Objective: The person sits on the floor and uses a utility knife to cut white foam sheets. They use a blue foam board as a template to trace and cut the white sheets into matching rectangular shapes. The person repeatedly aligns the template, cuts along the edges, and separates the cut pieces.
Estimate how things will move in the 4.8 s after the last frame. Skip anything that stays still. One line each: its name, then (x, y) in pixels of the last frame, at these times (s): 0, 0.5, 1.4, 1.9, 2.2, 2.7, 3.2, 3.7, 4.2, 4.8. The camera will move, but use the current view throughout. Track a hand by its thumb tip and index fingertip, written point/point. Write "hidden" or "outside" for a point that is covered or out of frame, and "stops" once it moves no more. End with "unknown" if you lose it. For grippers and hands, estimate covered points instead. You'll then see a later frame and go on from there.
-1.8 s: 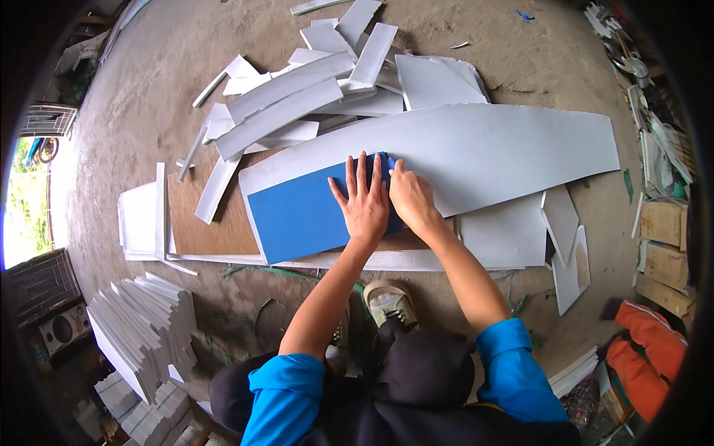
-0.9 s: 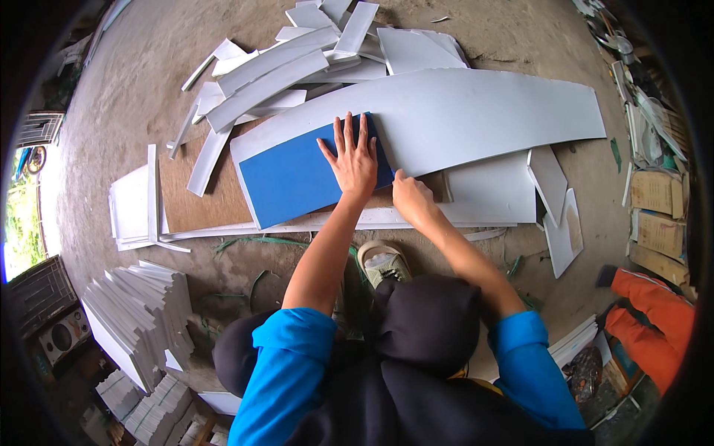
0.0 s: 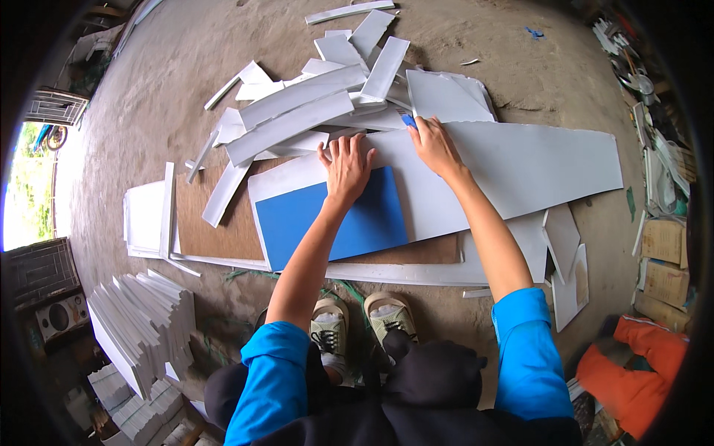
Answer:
blue rectangular template board: (329, 219) (330, 254) (328, 224) (328, 218) (327, 218) (328, 220) (322, 223) stops
blue utility knife: (409, 122) (412, 164) (416, 225) (414, 222) (419, 227) (420, 224) (395, 188) (394, 190) (416, 247) (395, 191)
long white foam sheet: (474, 176) (472, 212) (480, 210) stops
left hand: (372, 152)/(359, 135) (373, 190)/(361, 171) (289, 225)/(246, 229) (290, 219)/(243, 225) (291, 219)/(243, 224) (295, 217)/(241, 221) (374, 170)/(370, 167) stops
right hand: (411, 130)/(416, 129) (413, 171)/(419, 165) (414, 214)/(405, 215) (413, 214)/(406, 214) (417, 218)/(409, 219) (418, 217)/(411, 223) (393, 194)/(403, 184) (391, 188)/(398, 183) (413, 241)/(419, 236) (391, 189)/(396, 185)

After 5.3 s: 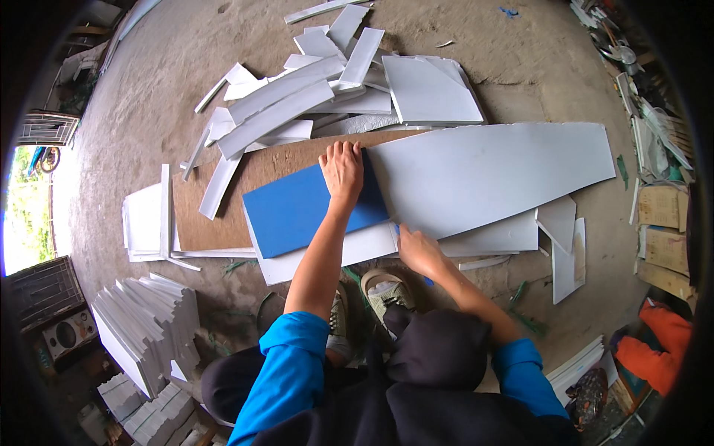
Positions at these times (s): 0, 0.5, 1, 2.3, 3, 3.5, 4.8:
blue rectangular template board: (312, 205) (312, 205) (312, 205) (308, 192) (277, 195) (278, 195) (273, 187)
blue utility knife: (405, 241) (376, 162) (395, 206) (390, 162) (381, 157) (375, 157) (388, 219)
long white foam sheet: (469, 178) (469, 178) (469, 178) (460, 171) (458, 171) (451, 171) (453, 162)
left hand: (358, 145)/(351, 149) (359, 147)/(351, 153) (359, 146)/(351, 152) (363, 143)/(354, 130) (357, 144)/(349, 137) (364, 143)/(352, 142) (354, 131)/(344, 130)
right hand: (406, 240)/(407, 236) (375, 166)/(383, 165) (387, 197)/(390, 195) (385, 149)/(388, 155) (376, 153)/(384, 150) (374, 155)/(381, 151) (388, 224)/(392, 221)

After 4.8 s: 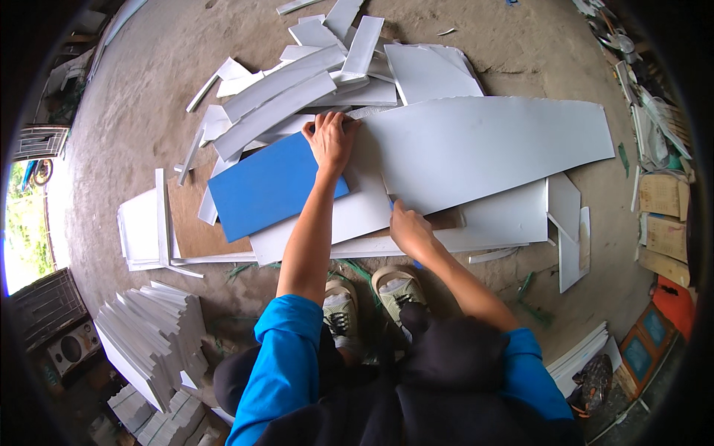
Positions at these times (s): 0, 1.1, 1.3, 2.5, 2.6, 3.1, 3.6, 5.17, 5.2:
blue rectangular template board: (276, 185) (275, 181) (271, 147) (262, 163) (268, 170) (318, 241) stops
blue utility knife: (397, 213) (455, 128) (485, 98) (488, 99) (499, 104) (471, 58) (457, 49) (357, 169) (361, 166)
long white foam sheet: (463, 153) (487, 149) (509, 139) (532, 119) (535, 124) (518, 90) (512, 50) (495, 82) (498, 84)
left hand: (358, 123)/(347, 121) (363, 166)/(352, 116) (382, 157)/(375, 102) (337, 153)/(330, 145) (345, 152)/(337, 150) (354, 168)/(350, 148) (356, 142)/(349, 124) (326, 139)/(313, 122) (327, 139)/(314, 122)
right hand: (397, 219)/(401, 215) (454, 132)/(459, 124) (482, 103)/(487, 95) (473, 121)/(493, 93) (486, 115)/(512, 96) (457, 64)/(473, 48) (452, 67)/(463, 35) (368, 185)/(374, 170) (371, 189)/(375, 174)

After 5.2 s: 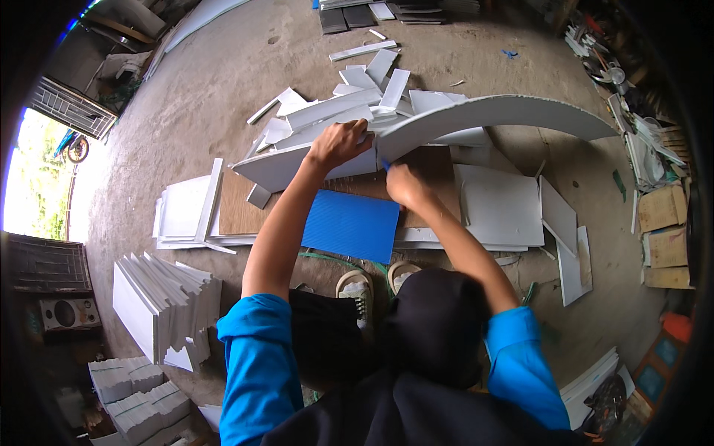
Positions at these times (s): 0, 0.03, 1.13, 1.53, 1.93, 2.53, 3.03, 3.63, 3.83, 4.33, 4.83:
blue rectangular template board: (349, 225) (349, 225) (349, 225) (349, 225) (349, 225) (349, 225) (349, 225) (334, 232) (310, 236) (378, 162) (391, 173)
blue utility knife: (388, 168) (391, 169) (378, 160) (387, 175) (418, 126) (483, 111) (458, 132) (399, 204) (373, 201) (465, 130) (467, 152)
long white foam sheet: (488, 111) (489, 113) (468, 114) (474, 109) (464, 105) stops
rectangular white foam piece: hidden hidden hidden (310, 157) (316, 153) (396, 159) (387, 163) stops
left hand: (370, 139)/(362, 127) (371, 138)/(363, 127) (379, 127)/(367, 120) (374, 123)/(366, 116) (372, 125)/(364, 114) (365, 110)/(342, 83) (338, 179)/(321, 165) (291, 224)/(279, 222) (261, 233)/(252, 233) (324, 166)/(310, 159) (341, 179)/(327, 168)
right hand: (395, 180)/(400, 172) (397, 186)/(400, 177) (383, 174)/(385, 172) (392, 186)/(394, 182) (412, 146)/(421, 139) (448, 116)/(462, 112) (445, 141)/(454, 141) (396, 225)/(402, 213) (373, 221)/(380, 209) (451, 146)/(459, 137) (455, 168)/(460, 162)

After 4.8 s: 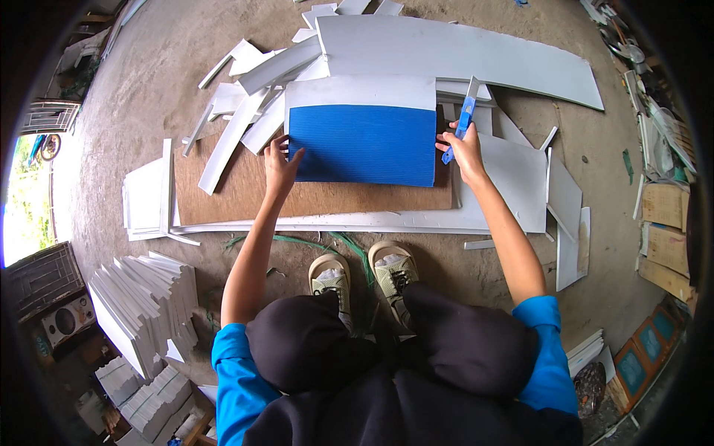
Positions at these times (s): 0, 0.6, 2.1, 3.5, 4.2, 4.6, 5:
blue rectangular template board: (361, 145) (362, 144) (310, 156) (294, 171) (353, 185) (355, 172) (348, 170)
blue utility knife: (463, 119) (463, 151) stops
rectangular white foam piece: (361, 126) (362, 127) (349, 134) (329, 148) (362, 199) (364, 189) (357, 186)
left hand: (302, 149)/(285, 136) (322, 166)/(312, 173) (284, 155)/(251, 133) (296, 168)/(265, 145) (298, 185)/(280, 165) (306, 181)/(284, 163) (308, 187)/(285, 165)
right hand: (445, 133)/(453, 124) (431, 109)/(449, 95) (398, 108)/(409, 78) (316, 127)/(307, 89) (431, 169)/(439, 158) (418, 156)/(434, 129) (421, 160)/(435, 131)

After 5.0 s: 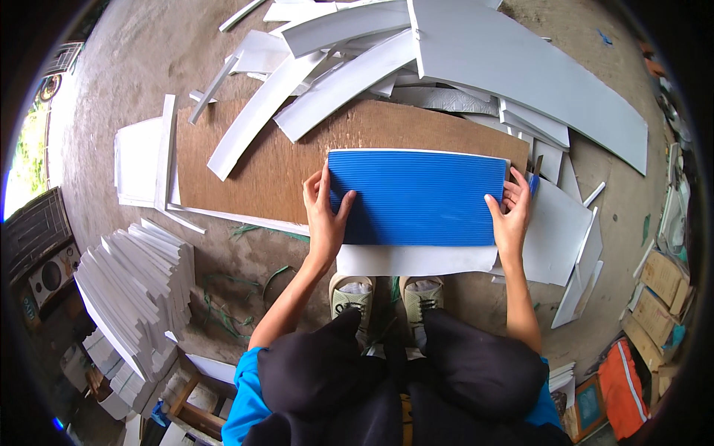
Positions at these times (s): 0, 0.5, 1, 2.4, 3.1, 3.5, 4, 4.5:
blue rectangular template board: (415, 198) (415, 196) (416, 198) (422, 188) stops
blue utility knife: (534, 178) (534, 178) (534, 178) (534, 178) (533, 186) (583, 285) (560, 338) (541, 230)
left hand: (352, 195)/(327, 162) (353, 198)/(330, 162) (353, 198)/(330, 163) (479, 185)/(473, 144) (483, 170)/(478, 140) (601, 283)/(584, 245) (562, 355)/(540, 331) (510, 224)/(489, 168)
right hand: (488, 196)/(513, 171) (492, 200)/(516, 174) (490, 201)/(514, 175) (479, 190)/(506, 167) (524, 192)/(545, 180) (575, 309)/(580, 266) (552, 351)/(532, 339) (537, 240)/(532, 224)

